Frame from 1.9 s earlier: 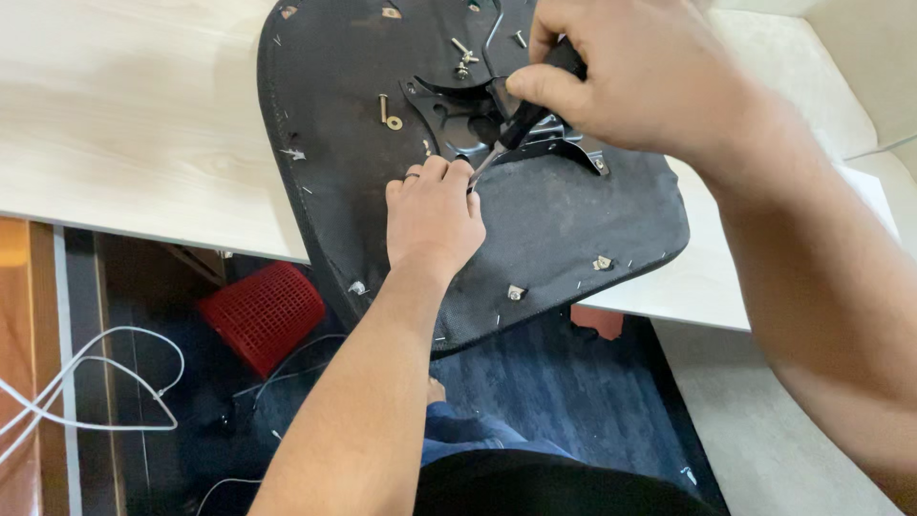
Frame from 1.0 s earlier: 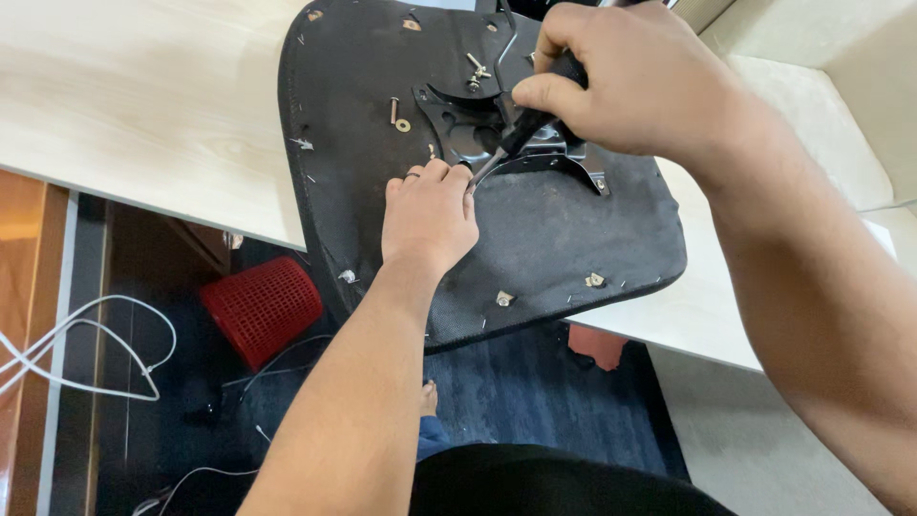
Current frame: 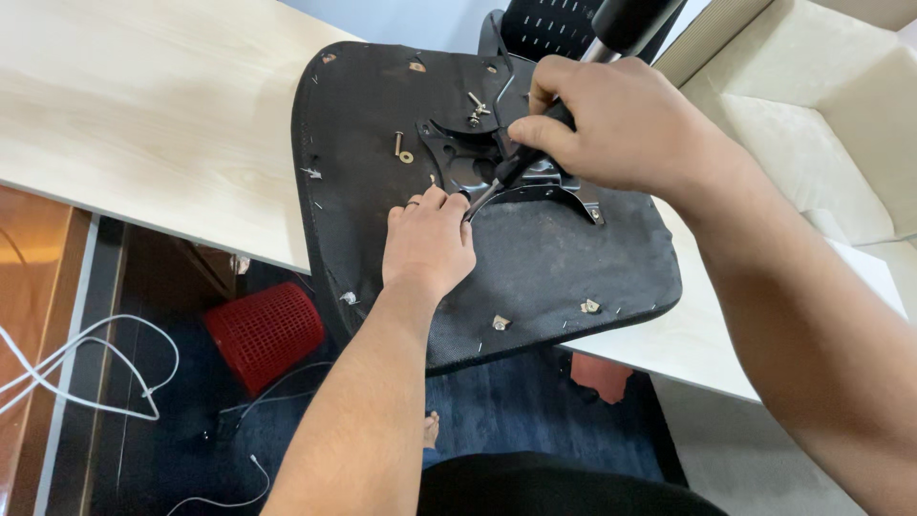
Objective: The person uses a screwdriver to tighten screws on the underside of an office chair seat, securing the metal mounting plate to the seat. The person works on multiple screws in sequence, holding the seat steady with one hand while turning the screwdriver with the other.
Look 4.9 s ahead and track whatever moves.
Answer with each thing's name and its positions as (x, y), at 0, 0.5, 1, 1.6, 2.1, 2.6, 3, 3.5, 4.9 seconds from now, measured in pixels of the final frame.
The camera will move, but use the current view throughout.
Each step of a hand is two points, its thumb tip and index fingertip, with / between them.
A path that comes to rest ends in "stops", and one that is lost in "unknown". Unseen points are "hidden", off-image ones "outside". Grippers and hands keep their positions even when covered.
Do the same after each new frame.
black-handled screwdriver: (520, 161) (521, 157) (517, 162) (510, 162) (504, 160) (501, 164) (508, 164) stops
right hand: (521, 131)/(547, 113) (534, 127)/(551, 107) (529, 140)/(542, 111) (521, 129)/(545, 115) (511, 125)/(536, 106) (505, 145)/(526, 112) (513, 135)/(541, 121) (527, 134)/(556, 124) (519, 135)/(546, 123)

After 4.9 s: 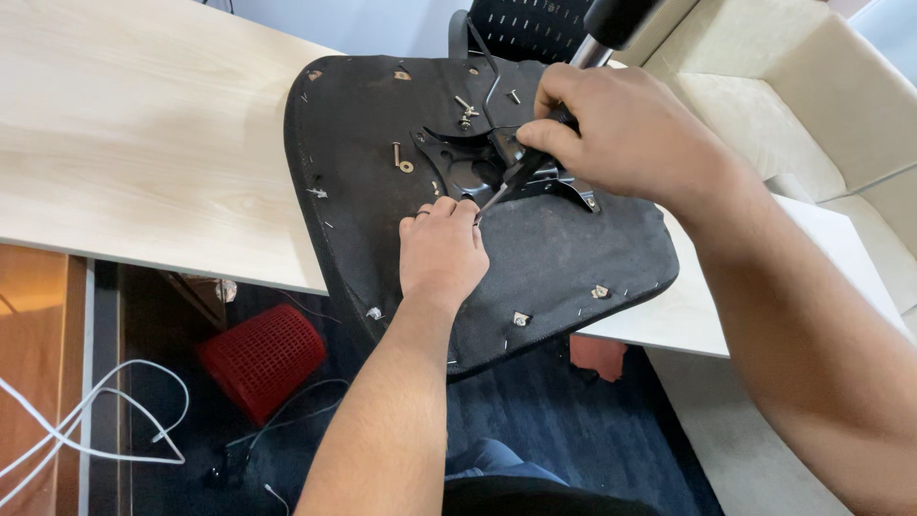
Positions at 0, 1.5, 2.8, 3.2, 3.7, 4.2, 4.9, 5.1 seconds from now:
left hand: (476, 229)/(471, 214) (482, 225)/(478, 213) (543, 209)/(510, 185) (523, 189)/(512, 168) (532, 171)/(527, 147) (508, 164)/(521, 154) (462, 240)/(463, 216) (468, 241)/(466, 215)
right hand: (531, 135)/(554, 120) (535, 129)/(562, 117) (534, 144)/(547, 129) (548, 150)/(537, 124) (549, 142)/(554, 112) (557, 148)/(545, 113) (529, 146)/(544, 112) (545, 156)/(546, 114)

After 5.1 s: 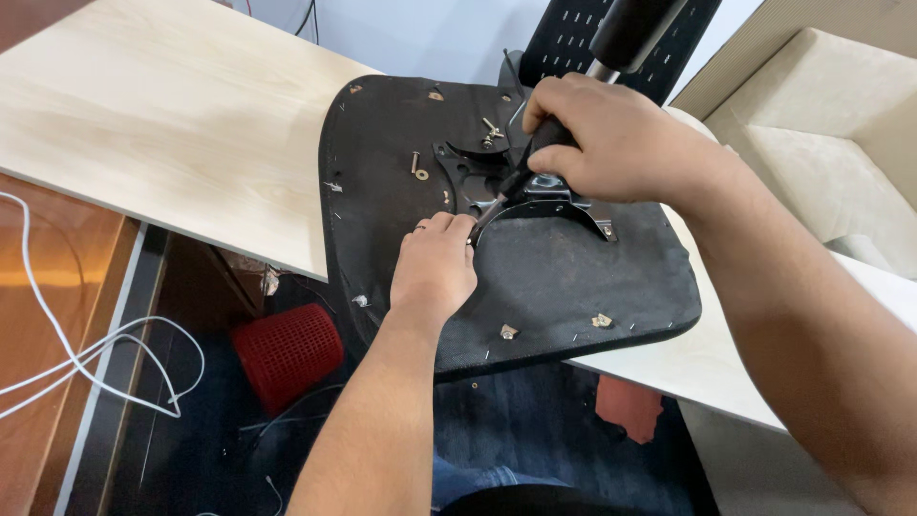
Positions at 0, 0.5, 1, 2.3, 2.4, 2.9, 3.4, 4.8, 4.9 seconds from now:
left hand: (468, 248)/(470, 224) (473, 245)/(467, 225) (475, 244)/(470, 220) (464, 248)/(470, 231) (464, 247)/(470, 229) (467, 243)/(474, 219) (468, 240)/(475, 217) (533, 242)/(506, 196) (533, 214)/(501, 186)
right hand: (528, 159)/(532, 121) (508, 163)/(519, 129) (510, 146)/(531, 121) (537, 157)/(558, 133) (542, 162)/(562, 139) (521, 159)/(539, 116) (523, 159)/(516, 113) (539, 153)/(549, 109) (538, 152)/(533, 111)

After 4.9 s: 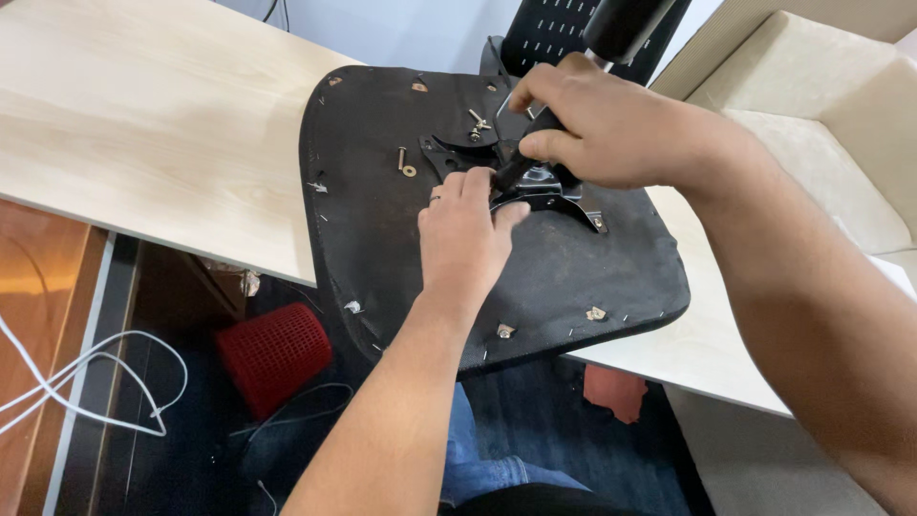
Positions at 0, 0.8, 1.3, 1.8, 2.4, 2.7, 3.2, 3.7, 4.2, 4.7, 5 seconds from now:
black-handled screwdriver: (514, 168) (519, 149) (521, 154) (520, 152) (518, 152) (506, 167) (504, 165) (515, 159) (518, 158) (500, 164) (502, 169)
left hand: (523, 208)/(489, 180) (522, 169)/(517, 143) (533, 173)/(511, 152) (528, 176)/(520, 147) (514, 177)/(509, 150) (533, 181)/(509, 160) (508, 176)/(503, 161) (505, 178)/(501, 162) (504, 184)/(497, 169) (506, 184)/(489, 166) (514, 179)/(497, 162)
right hand: (527, 145)/(520, 100) (524, 143)/(517, 123) (532, 167)/(520, 140) (529, 160)/(525, 125) (530, 168)/(526, 128) (508, 153)/(529, 132) (501, 150)/(519, 128) (525, 160)/(529, 123) (523, 169)/(524, 134) (511, 169)/(497, 137) (494, 154)/(510, 131)

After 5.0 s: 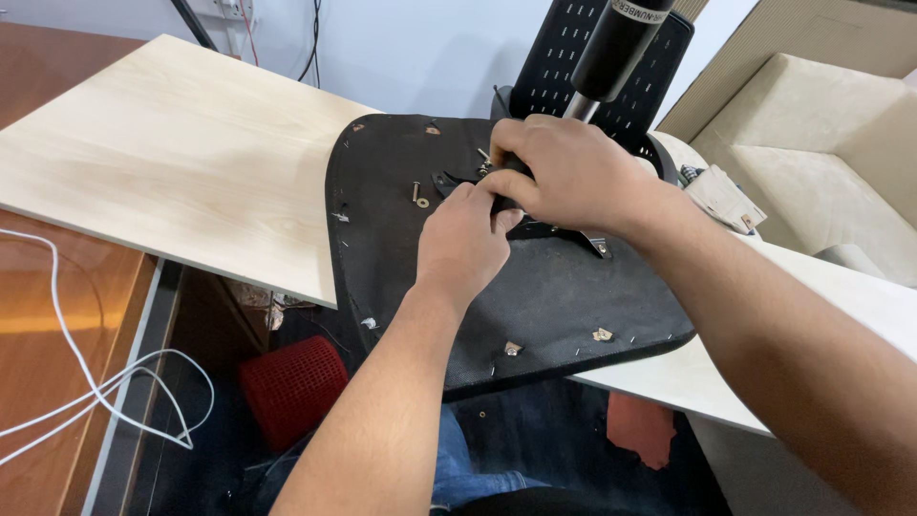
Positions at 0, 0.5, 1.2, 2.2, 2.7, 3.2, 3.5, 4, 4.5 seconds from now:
right hand: (496, 184)/(510, 164) (504, 174)/(529, 156) (520, 186)/(517, 150) (509, 174)/(512, 155) (510, 185)/(510, 153) (514, 177)/(510, 153) (491, 164)/(507, 151) (502, 181)/(501, 159) (498, 154)/(524, 151)

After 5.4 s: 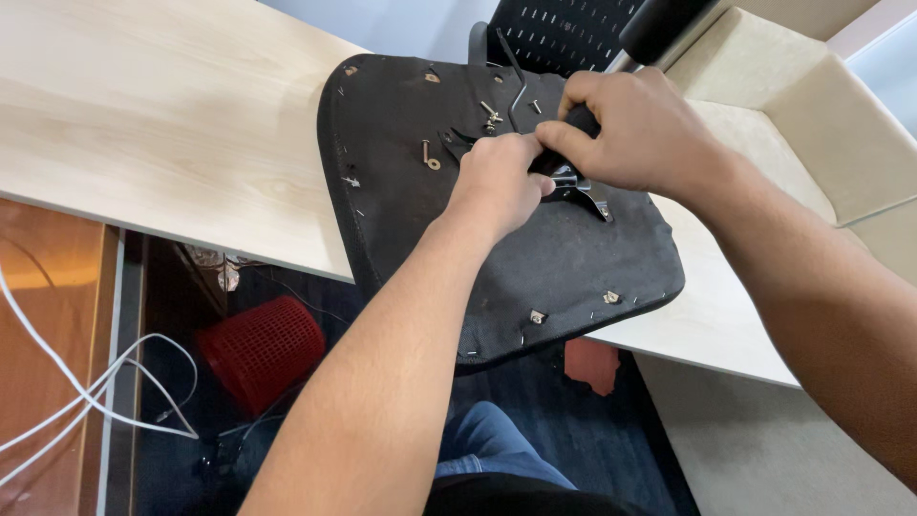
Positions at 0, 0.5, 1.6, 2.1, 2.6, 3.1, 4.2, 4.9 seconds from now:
black-handled screwdriver: (549, 158) (560, 158) (568, 157) (568, 171) (568, 175) (563, 160) (561, 153) (576, 152)
left hand: (546, 185)/(544, 159) (567, 187)/(556, 157) (568, 187)/(556, 164) (565, 193)/(565, 168) (581, 204)/(568, 165) (562, 196)/(557, 162) (568, 192)/(547, 165) (571, 189)/(558, 154)
right hand: (547, 135)/(577, 128) (561, 162)/(568, 132) (578, 161)/(577, 129) (571, 147)/(594, 141) (571, 146)/(592, 140) (567, 169)/(570, 141) (560, 159)/(555, 135) (575, 155)/(576, 117)

